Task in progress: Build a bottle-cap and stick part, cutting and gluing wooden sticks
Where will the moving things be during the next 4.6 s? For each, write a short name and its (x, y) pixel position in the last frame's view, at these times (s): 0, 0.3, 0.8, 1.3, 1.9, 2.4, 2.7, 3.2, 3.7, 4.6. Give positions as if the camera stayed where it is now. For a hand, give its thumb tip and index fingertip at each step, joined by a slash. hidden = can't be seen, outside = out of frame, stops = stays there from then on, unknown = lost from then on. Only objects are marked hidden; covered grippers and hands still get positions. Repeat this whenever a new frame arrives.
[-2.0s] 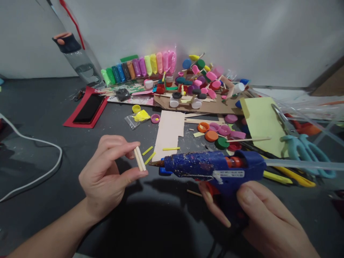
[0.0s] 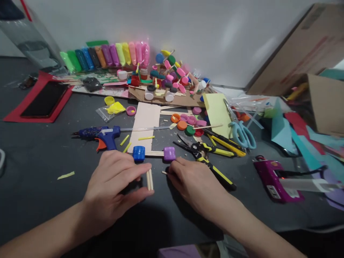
bundle of short glued sticks: (149, 180) (149, 176) (150, 173) (150, 175) (150, 176) (148, 176) (150, 177) (153, 177) (160, 185) (157, 175)
short wooden stick piece: (165, 173) (157, 170) (153, 170) (153, 172) (153, 174) hidden hidden hidden hidden hidden
left hand: (151, 185)/(151, 168) (150, 182)/(149, 166) (152, 178)/(152, 163) (151, 177)/(151, 165) (150, 179)/(153, 166) (145, 176)/(150, 165) (148, 176)/(152, 166) (151, 180)/(155, 168) (154, 189)/(165, 177) (159, 182)/(150, 182)
right hand: (170, 173)/(173, 180) (155, 175)/(164, 181) (149, 173)/(160, 180) (149, 172)/(159, 181) (148, 175)/(159, 182) (155, 168)/(160, 177) (151, 174)/(155, 181) (164, 165)/(166, 174) (173, 161)/(172, 168) (169, 177)/(159, 168)

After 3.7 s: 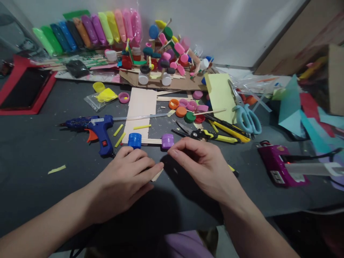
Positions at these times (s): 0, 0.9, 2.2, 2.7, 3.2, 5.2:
bundle of short glued sticks: (157, 175) (154, 165) (154, 167) (153, 166) (157, 167) (159, 171)
left hand: (151, 179)/(163, 167) (156, 172)/(147, 172) (141, 158)/(142, 160) (134, 151)/(138, 150) (133, 151)/(136, 149) unknown
right hand: (171, 149)/(170, 158) (168, 166)/(157, 157) (164, 171)/(163, 170) (160, 170)/(162, 172) (164, 169)/(166, 169) (219, 118)/(211, 122)

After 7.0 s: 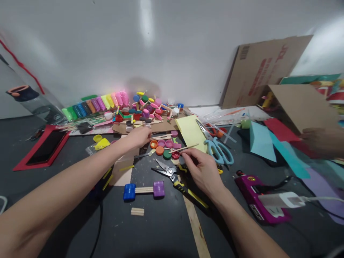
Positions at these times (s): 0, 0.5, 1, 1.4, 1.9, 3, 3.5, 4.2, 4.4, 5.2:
bundle of short glued sticks: (138, 211) (138, 211) (138, 211) (138, 211) (137, 211) (145, 193) (144, 197) (144, 197) (144, 196) (139, 204)
long wooden stick: (184, 148) (184, 148) (184, 148) (185, 150) (126, 143) (124, 166) (135, 171) (138, 172) (139, 171) (136, 172)
right hand: (183, 153)/(179, 155) (205, 142)/(201, 142) (203, 142)/(200, 144) (202, 143)/(198, 144) (144, 214)/(149, 213) (142, 192)/(142, 205) (140, 198)/(143, 208) (139, 199)/(141, 210) (139, 199)/(141, 211) (186, 189)/(189, 175)

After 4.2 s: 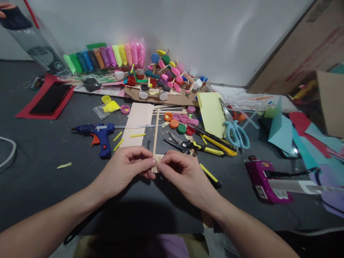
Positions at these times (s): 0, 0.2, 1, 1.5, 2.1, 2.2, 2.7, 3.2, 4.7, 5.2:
bundle of short glued sticks: (157, 163) (158, 163) (153, 169) (154, 174) (153, 182) (152, 182) (153, 182) (155, 180) hidden hidden
long wooden stick: (156, 139) (157, 139) (153, 138) (152, 140) (154, 144) (154, 143) (156, 144) (158, 144) (167, 130) (163, 135)
yellow and black cutting pliers: (189, 147) (189, 147) (192, 152) (194, 154) (189, 175) (189, 175) (189, 176) (189, 175) (184, 160) (182, 166)
left hand: (160, 161)/(157, 164) (160, 160)/(157, 164) (156, 161)/(151, 170) (155, 167)/(150, 173) (156, 173)/(150, 181) (156, 172)/(150, 181) (156, 174)/(151, 182) (157, 173)/(152, 179) (144, 143)/(144, 159) (144, 141)/(150, 155)
right hand: (158, 164)/(158, 173) (157, 163)/(158, 174) (200, 163)/(204, 152) (204, 165)/(199, 150) (201, 191)/(181, 172) (200, 191)/(182, 172) (199, 192)/(183, 176) (200, 192)/(186, 180) (194, 180)/(180, 165) (192, 184)/(176, 169)

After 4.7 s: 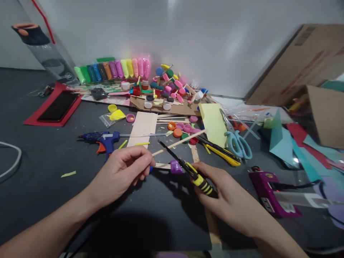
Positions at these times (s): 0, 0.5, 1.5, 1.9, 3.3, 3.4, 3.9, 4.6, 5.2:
long wooden stick: (178, 143) (170, 145) (174, 145) (175, 144) (177, 146) stops
yellow and black cutting pliers: (189, 170) (187, 176) (187, 181) (186, 181) (187, 183) stops
left hand: (153, 153)/(152, 169) (153, 152)/(159, 166) (161, 167)/(156, 174) (158, 165)/(155, 178) (160, 167)/(157, 177) (160, 169)/(156, 178) (159, 166)/(154, 178) (160, 166)/(158, 180) (160, 165)/(158, 180)
right hand: (201, 191)/(186, 175) (199, 196)/(183, 180) (200, 200)/(187, 187) (198, 202)/(183, 184) (198, 205)/(184, 189) (197, 206)/(183, 190) (194, 205)/(181, 190) (190, 202)/(184, 191) (193, 203)/(182, 189)

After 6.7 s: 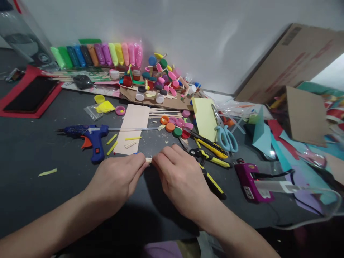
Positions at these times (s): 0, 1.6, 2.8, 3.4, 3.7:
long wooden stick: (149, 160) (148, 150) (147, 155) (155, 151) (152, 151)
short wooden stick offcut: hidden (141, 174) (146, 175) (150, 164) (147, 164)
left hand: (147, 163)/(139, 175) (149, 157)/(149, 162) (153, 163)/(145, 172) (155, 167)/(155, 171) (152, 164)/(152, 170)
right hand: (157, 162)/(157, 169) (155, 188)/(141, 182) (138, 192)/(143, 191) (144, 180)/(149, 193) (141, 180)/(143, 188)

